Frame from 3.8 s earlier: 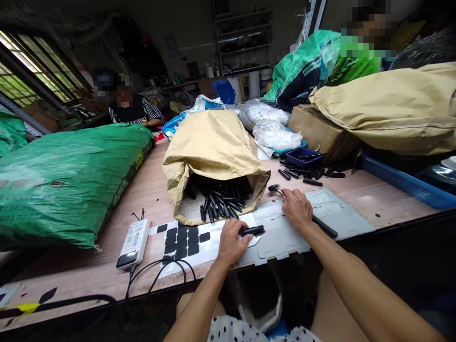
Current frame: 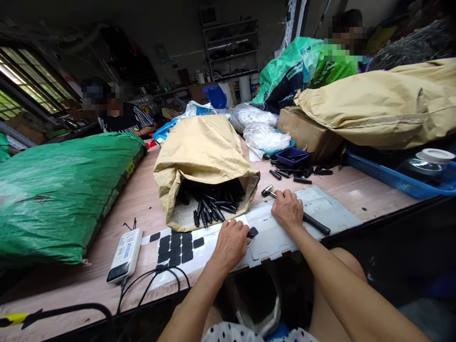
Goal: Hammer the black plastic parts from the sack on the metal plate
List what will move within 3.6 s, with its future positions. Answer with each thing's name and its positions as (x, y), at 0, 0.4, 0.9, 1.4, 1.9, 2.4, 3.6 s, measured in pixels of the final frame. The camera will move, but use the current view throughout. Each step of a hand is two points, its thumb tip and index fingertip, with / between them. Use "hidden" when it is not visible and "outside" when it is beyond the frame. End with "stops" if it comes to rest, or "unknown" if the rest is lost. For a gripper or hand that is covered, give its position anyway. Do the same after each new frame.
small hammer with black grip: (295, 209) (296, 210) (283, 251) (281, 259) (295, 230) (296, 214) (296, 213)
left hand: (249, 239)/(249, 237) (243, 240)/(242, 236) (244, 241)/(242, 236) (244, 239)/(243, 236) (242, 240)/(242, 236) (237, 230)/(239, 239) (230, 225)/(228, 233)
right hand: (277, 200)/(277, 195) (279, 199)/(276, 194) (266, 234)/(259, 225) (263, 244)/(253, 231) (277, 214)/(271, 205) (278, 202)/(276, 196) (277, 203)/(276, 196)

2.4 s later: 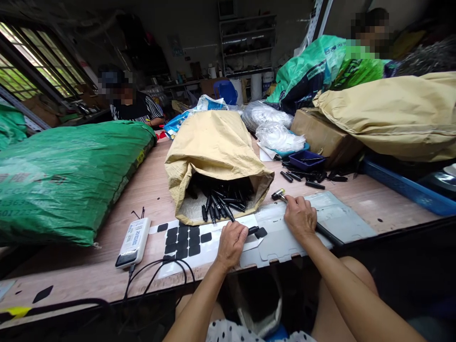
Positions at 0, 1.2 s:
left hand: (247, 228)/(248, 238) (240, 223)/(238, 230)

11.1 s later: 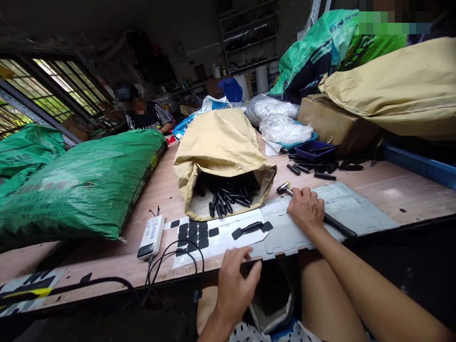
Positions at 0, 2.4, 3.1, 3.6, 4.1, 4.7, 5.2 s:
small hammer with black grip: (316, 210) (313, 210) (313, 210) (313, 208) (316, 230) (283, 257) (314, 213)
left hand: (255, 266)/(254, 254) (253, 233)/(251, 227) stops

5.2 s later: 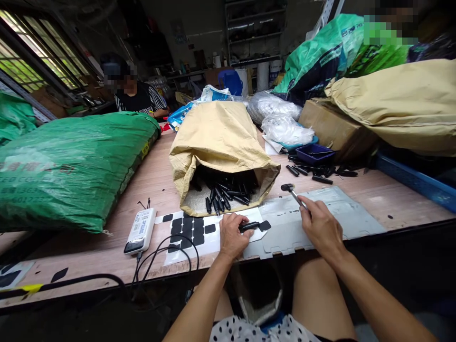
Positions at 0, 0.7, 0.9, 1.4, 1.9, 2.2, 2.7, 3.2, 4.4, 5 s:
small hammer with black grip: (313, 215) (309, 204) (308, 203) (309, 204) (309, 203) (309, 204) (310, 203) (302, 246) (309, 209) (308, 207)
black plastic pen-shaped part: (249, 226) (250, 224) (288, 316) hidden hidden hidden hidden hidden hidden hidden
black plastic pen-shaped part: (209, 205) (209, 205) (209, 205) (209, 205) (206, 201) (204, 203) (253, 222) stops
left hand: (249, 231)/(249, 225) (247, 227)/(250, 225) (285, 318)/(288, 310) (264, 285)/(264, 284) (206, 201)/(205, 200) (208, 204)/(205, 206) (253, 227)/(252, 220) stops
right hand: (304, 208)/(299, 196) (296, 194)/(294, 187) (296, 194)/(294, 186) (297, 194)/(295, 188) (296, 195)/(296, 188) (296, 195)/(295, 189) (297, 193)/(296, 188) (290, 232)/(281, 218) (300, 203)/(295, 193) (295, 198)/(293, 191)

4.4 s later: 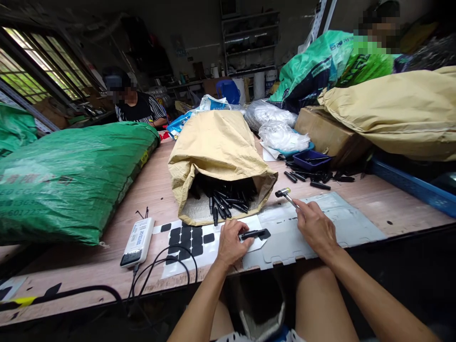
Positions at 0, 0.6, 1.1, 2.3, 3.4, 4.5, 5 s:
small hammer with black grip: (309, 217) (307, 214) (308, 215) (307, 216) (289, 268) (312, 213) (310, 212)
black plastic pen-shaped part: (252, 235) (252, 233) (292, 331) hidden hidden hidden hidden
black plastic pen-shaped part: (215, 217) (215, 217) (215, 217) (221, 219) (248, 235) (249, 233) (266, 271)
left hand: (250, 239)/(249, 233) (251, 236)/(251, 232) (293, 341)/(289, 331) (224, 220)/(222, 219) (253, 238)/(251, 234) (250, 235)/(251, 233) (267, 277)/(265, 269)
right hand: (299, 211)/(294, 200) (294, 205)/(292, 198) (295, 205)/(293, 200) (294, 205)/(293, 202) (276, 255)/(265, 237) (297, 203)/(294, 196) (297, 201)/(295, 197)

